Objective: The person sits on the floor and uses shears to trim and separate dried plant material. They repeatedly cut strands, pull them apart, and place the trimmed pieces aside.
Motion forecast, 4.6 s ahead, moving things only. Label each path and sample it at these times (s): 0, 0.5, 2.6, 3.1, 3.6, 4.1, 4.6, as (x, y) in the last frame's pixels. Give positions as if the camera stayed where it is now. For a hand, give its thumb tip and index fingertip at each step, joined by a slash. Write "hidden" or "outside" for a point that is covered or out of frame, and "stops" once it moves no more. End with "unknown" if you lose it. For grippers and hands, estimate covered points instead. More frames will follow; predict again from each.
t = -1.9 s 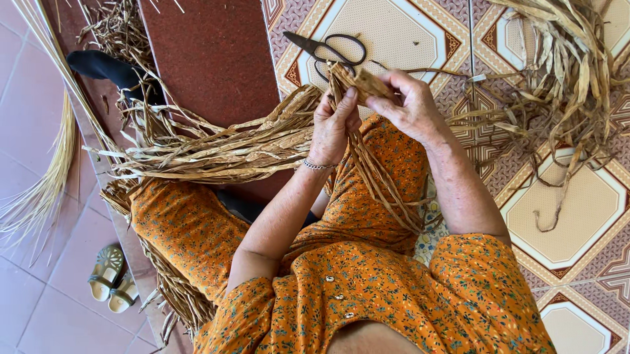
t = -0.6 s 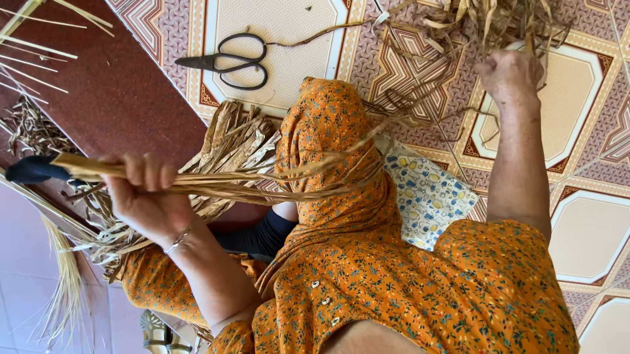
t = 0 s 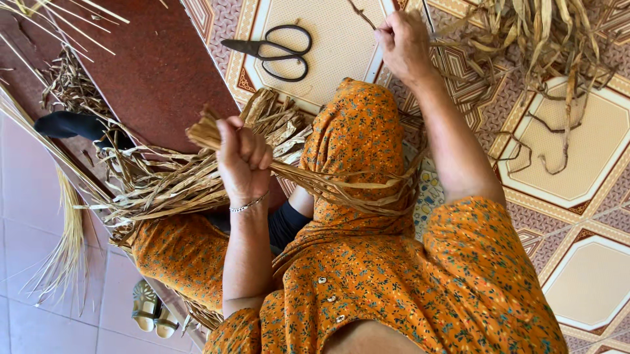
small bundle of dried stalks: (290, 172) (312, 161) (316, 163) (316, 161) (317, 164) (319, 160) (309, 150)
loose bunch of untrimmed dried stalks: (537, 34) (537, 34) hidden (419, 18) (413, 11) (377, 30) (344, 63)
left hand: (222, 121)/(242, 120) (253, 107)/(269, 109) (272, 111)/(281, 107) (271, 112)/(279, 106) (272, 115)/(279, 109) (279, 107)/(279, 89) (258, 103)/(268, 100)
right hand: (377, 25)/(383, 31) (327, 98)/(333, 89) unknown

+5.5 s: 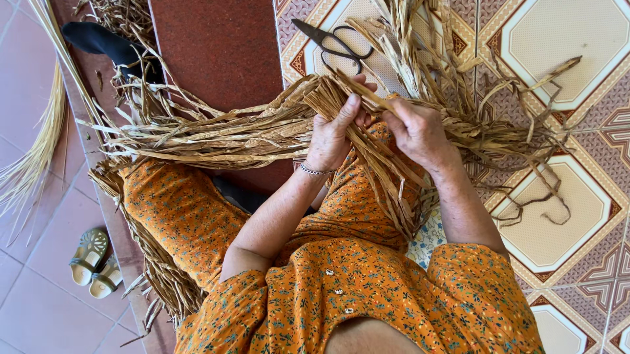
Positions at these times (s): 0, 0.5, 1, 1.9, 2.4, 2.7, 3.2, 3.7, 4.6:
black metal shears: (332, 43) (332, 43) (332, 43) (332, 43) (332, 43) (332, 43) (332, 43) (332, 43) (353, 51)
small bundle of dried stalks: (366, 148) (327, 129) (300, 129) (311, 145) (312, 150) (320, 159) (306, 142) (307, 149) (304, 157)
loose bunch of untrimmed dried stalks: (443, 93) (463, 104) (457, 100) stops
left hand: (354, 98)/(361, 79) (274, 74)/(286, 76) (243, 78)/(255, 77) (282, 93)/(289, 81) (298, 104)/(312, 104) (311, 103)/(305, 89) (297, 102)/(304, 95) (294, 99)/(298, 100) (286, 108)/(284, 93)
right hand: (382, 111)/(382, 104) (458, 110)/(462, 109) (533, 101)/(559, 81) outside (258, 77)/(249, 56) (260, 127)/(253, 116) (297, 63)/(290, 59) (315, 40)/(308, 39) (366, 67)/(364, 44)

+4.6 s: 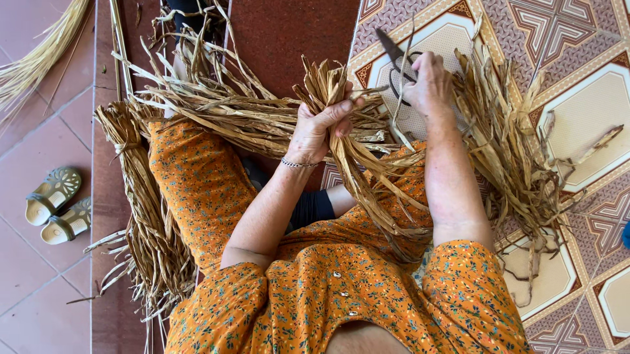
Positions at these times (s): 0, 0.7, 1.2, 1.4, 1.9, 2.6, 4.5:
black metal shears: (404, 67) (402, 114) (389, 114) (403, 100) (392, 119) (418, 66) (401, 82)
small bundle of dried stalks: (346, 157) (347, 152) (345, 155) (345, 155) (347, 160) (345, 156) (251, 168)
left hand: (345, 104)/(347, 90) (341, 97)/(341, 89) (344, 96)/(342, 91) (343, 96)/(343, 93) (350, 101)/(348, 105) (331, 97)/(345, 95) (141, 177)/(164, 177)
right hand: (413, 86)/(419, 64) (411, 125)/(377, 101) (383, 124)/(371, 104) (400, 104)/(383, 94) (374, 132)/(371, 93) (410, 76)/(425, 61) (411, 99)/(415, 69)

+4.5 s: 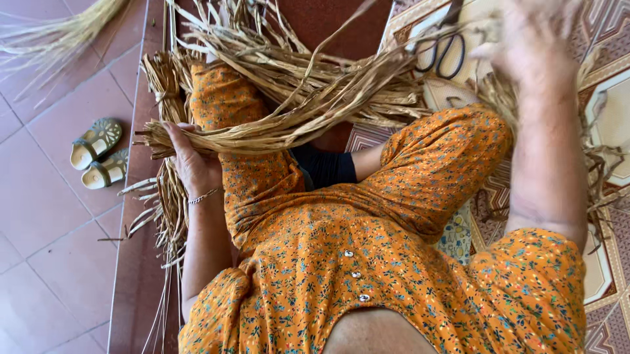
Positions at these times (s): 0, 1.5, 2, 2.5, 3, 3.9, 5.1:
black metal shears: (443, 41) (443, 41) (443, 41) (443, 41) (487, 31) (379, 106) (351, 73)
small bundle of dried stalks: (276, 128) (345, 97) (341, 97) (303, 82) (293, 83) (293, 91) (286, 86)
left hand: (160, 129)/(184, 131) (326, 114)/(310, 45) (344, 94)/(348, 94) (314, 58)/(320, 57) (300, 48)/(305, 49) (302, 52)/(299, 57) (280, 51)/(286, 76)
right hand: (470, 58)/(483, 19) (322, 95)/(318, 82) (314, 100)/(309, 93) (424, 55)/(427, 58) (485, 32)/(502, 22) (403, 100)/(352, 91) (372, 53)/(333, 55)

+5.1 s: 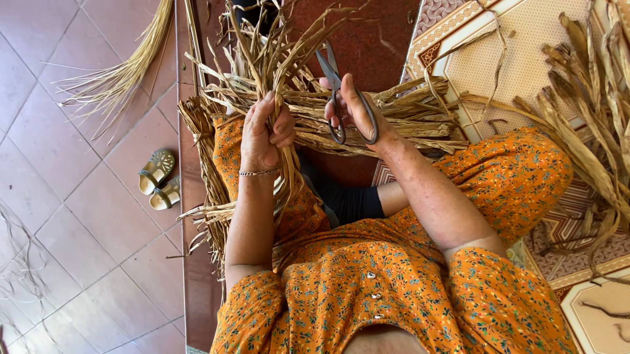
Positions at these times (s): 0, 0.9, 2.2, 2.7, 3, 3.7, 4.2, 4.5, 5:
black metal shears: (342, 96) (347, 91) (372, 89) (361, 94) (363, 88) (376, 72) (402, 59) (417, 62) (354, 108)
small bundle of dried stalks: (278, 123) (269, 132) (288, 135) (293, 136) (295, 136) (296, 138) (294, 134) (282, 138) (276, 141)
left hand: (266, 93)/(276, 114) (259, 110)/(269, 123) (299, 120)/(300, 116) (307, 122)/(308, 118) (310, 126)/(309, 126) (311, 128)/(315, 124) (305, 122)/(304, 102) (274, 113)/(287, 110) (262, 118)/(290, 106)
right hand: (352, 80)/(322, 82) (356, 67)/(328, 83) (365, 100)/(356, 71) (355, 103)/(348, 87) (359, 90)/(354, 73) (369, 89)/(360, 49) (407, 56)/(380, 41) (424, 40)/(400, 43) (354, 89)/(330, 109)

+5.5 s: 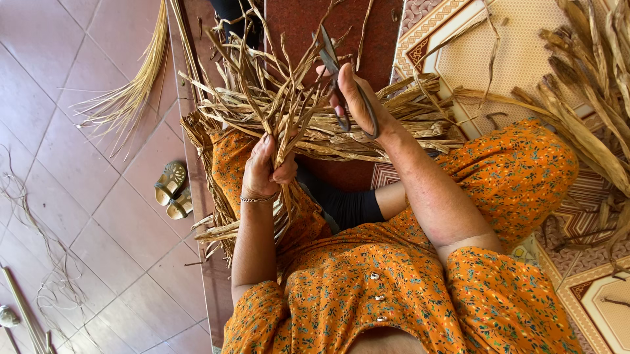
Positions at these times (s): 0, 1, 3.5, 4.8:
black metal shears: (341, 81) (392, 75) (500, 12) (500, 12)
small bundle of dried stalks: (280, 152) (265, 146) (235, 165) (237, 189)
left hand: (265, 138)/(293, 130) (243, 126)/(268, 118) (228, 143)/(236, 141) (236, 177)/(243, 177)
right hand: (350, 74)/(323, 72) (414, 71)/(369, 66) (340, 92)/(337, 34) unknown

